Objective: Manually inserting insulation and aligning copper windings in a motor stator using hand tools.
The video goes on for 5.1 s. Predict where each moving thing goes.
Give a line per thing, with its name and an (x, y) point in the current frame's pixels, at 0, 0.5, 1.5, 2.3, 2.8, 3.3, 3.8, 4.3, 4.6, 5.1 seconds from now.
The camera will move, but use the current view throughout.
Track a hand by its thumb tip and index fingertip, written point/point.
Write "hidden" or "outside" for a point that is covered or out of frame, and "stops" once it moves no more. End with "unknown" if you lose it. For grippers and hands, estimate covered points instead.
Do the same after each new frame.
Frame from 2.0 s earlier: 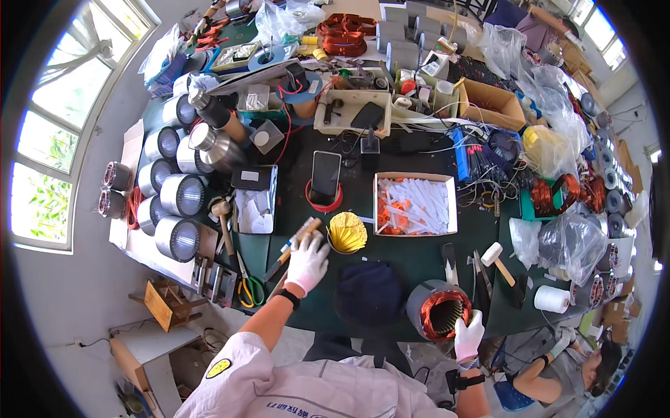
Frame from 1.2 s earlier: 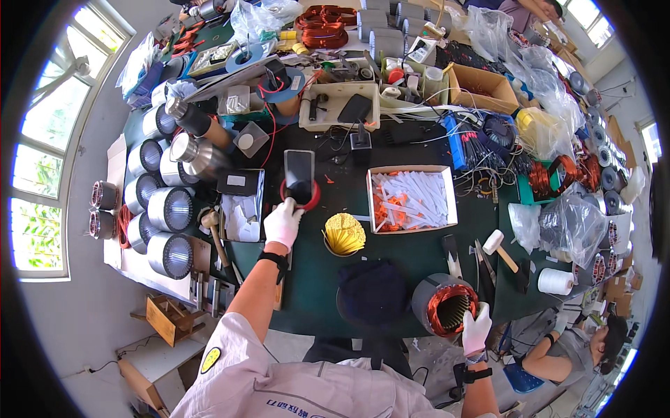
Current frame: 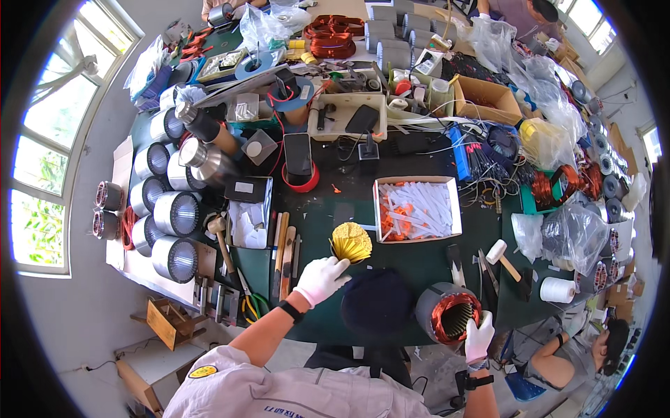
motor stator with copper windings: (449, 313) (449, 314) (444, 312) (444, 313) (448, 320) (412, 330) (381, 293) (377, 294) (385, 290) (377, 288)
wooden paddle with black tape: (455, 266) (455, 266) (455, 266) (455, 266) (455, 266) (455, 266) (455, 266) (455, 266) (464, 285) (421, 260)
dark navy cloth pad: (377, 300) (377, 300) (383, 291) (388, 285) (399, 286) stops
cup of yellow insulation strips: (351, 243) (321, 208) stops
left hand: (346, 274)/(342, 264) (321, 232)/(314, 228) (370, 317)/(374, 293) (369, 318)/(374, 292) (440, 315)/(433, 305) (395, 323)/(386, 313) (364, 282)/(356, 274) (352, 290)/(353, 274) (383, 304)/(383, 293) (402, 317)/(389, 316)
right hand: (472, 320)/(477, 315) (472, 318)/(477, 314) (465, 318)/(473, 311) (461, 319)/(471, 310) (460, 332)/(469, 323) (430, 335)/(440, 326) (394, 300)/(411, 294) (449, 316)/(463, 303) (459, 318)/(466, 309) (428, 320)/(444, 299)

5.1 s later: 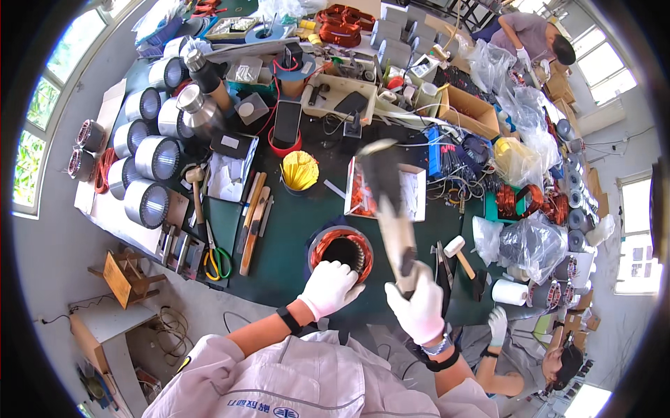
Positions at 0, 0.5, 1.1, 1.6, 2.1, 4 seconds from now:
white-headed wooden mallet: (459, 254) (459, 254) (459, 254) (459, 254) (459, 254) (438, 264)
wooden paddle with black tape: (392, 219) (403, 247) (412, 222) (392, 243) (405, 250) (414, 275)
left hand: (362, 286)/(349, 284) (365, 283)/(350, 283) (359, 284)/(345, 280) (358, 292)/(347, 286) (358, 288)/(348, 287) (332, 258)/(343, 238)
right hand: (389, 286)/(406, 269) (389, 289)/(399, 285) (395, 280)/(407, 273) (392, 292)/(402, 287) (388, 288)/(399, 281) (437, 303)/(438, 305)

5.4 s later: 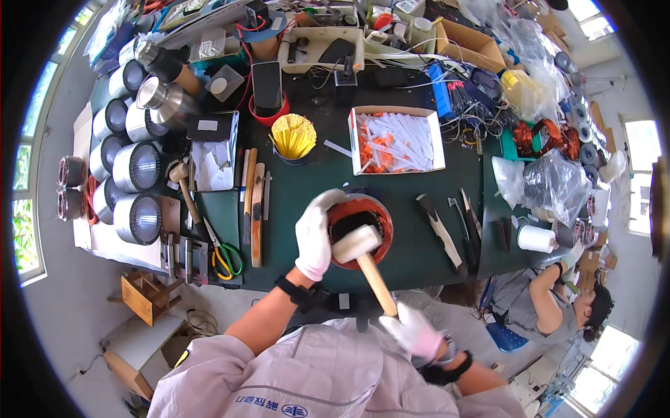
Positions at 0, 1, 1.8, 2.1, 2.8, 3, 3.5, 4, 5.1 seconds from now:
white-headed wooden mallet: (365, 261) (381, 250) (397, 222) (390, 249) (410, 228) (384, 263) (402, 264) (455, 237) (475, 219)
left hand: (320, 207)/(336, 194) (329, 199)/(343, 186) (333, 211)/(346, 197) (334, 212)/(347, 198) (333, 214)/(343, 199) (334, 212)/(346, 199) (344, 225)/(349, 201) (344, 223)/(339, 214) (348, 227)/(331, 216)
right hand: (381, 318)/(393, 316) (413, 299)/(426, 299) (433, 285)/(447, 282) (433, 302)/(441, 296) (438, 290)/(448, 286) (427, 305)/(442, 297) (445, 303)/(457, 297) (459, 280)/(463, 286) (378, 233)/(394, 222)

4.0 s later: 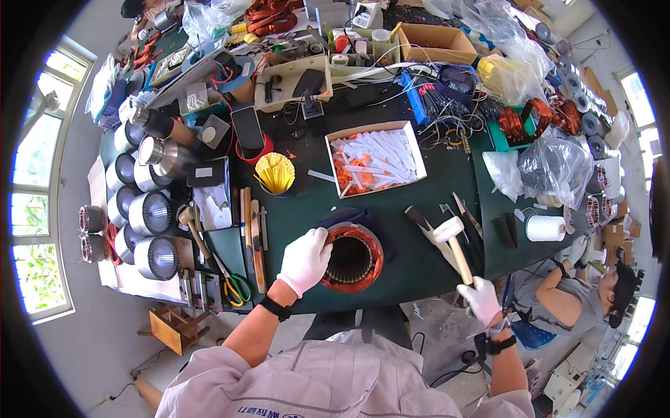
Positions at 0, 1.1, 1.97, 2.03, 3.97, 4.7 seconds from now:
white-headed wooden mallet: (453, 243) (475, 223) stops
left hand: (331, 246)/(325, 238) (338, 249)/(321, 241) (312, 289)/(309, 289) (313, 289)/(309, 286) (220, 328)/(211, 313) (290, 306)/(290, 292)
right hand: (461, 288)/(467, 293) (368, 251)/(382, 239) (419, 277)/(424, 275) (417, 283)/(423, 281) (365, 329)/(366, 329) (436, 306)/(437, 305)

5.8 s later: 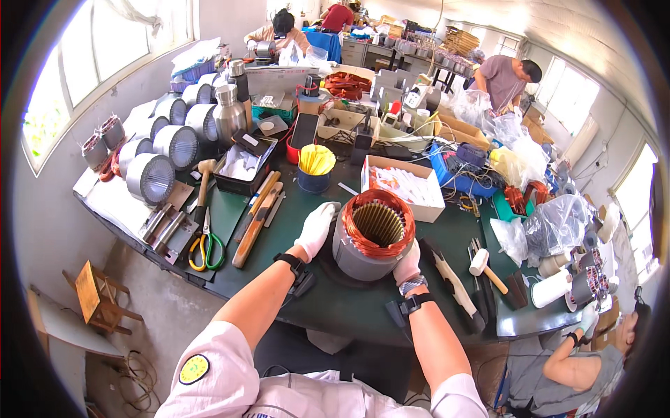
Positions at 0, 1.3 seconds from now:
motor stator with copper windings: (374, 234) (335, 273)
left hand: (331, 210)/(339, 206) (258, 274)/(262, 266)
right hand: (403, 230)/(394, 223) (482, 293)/(483, 289)

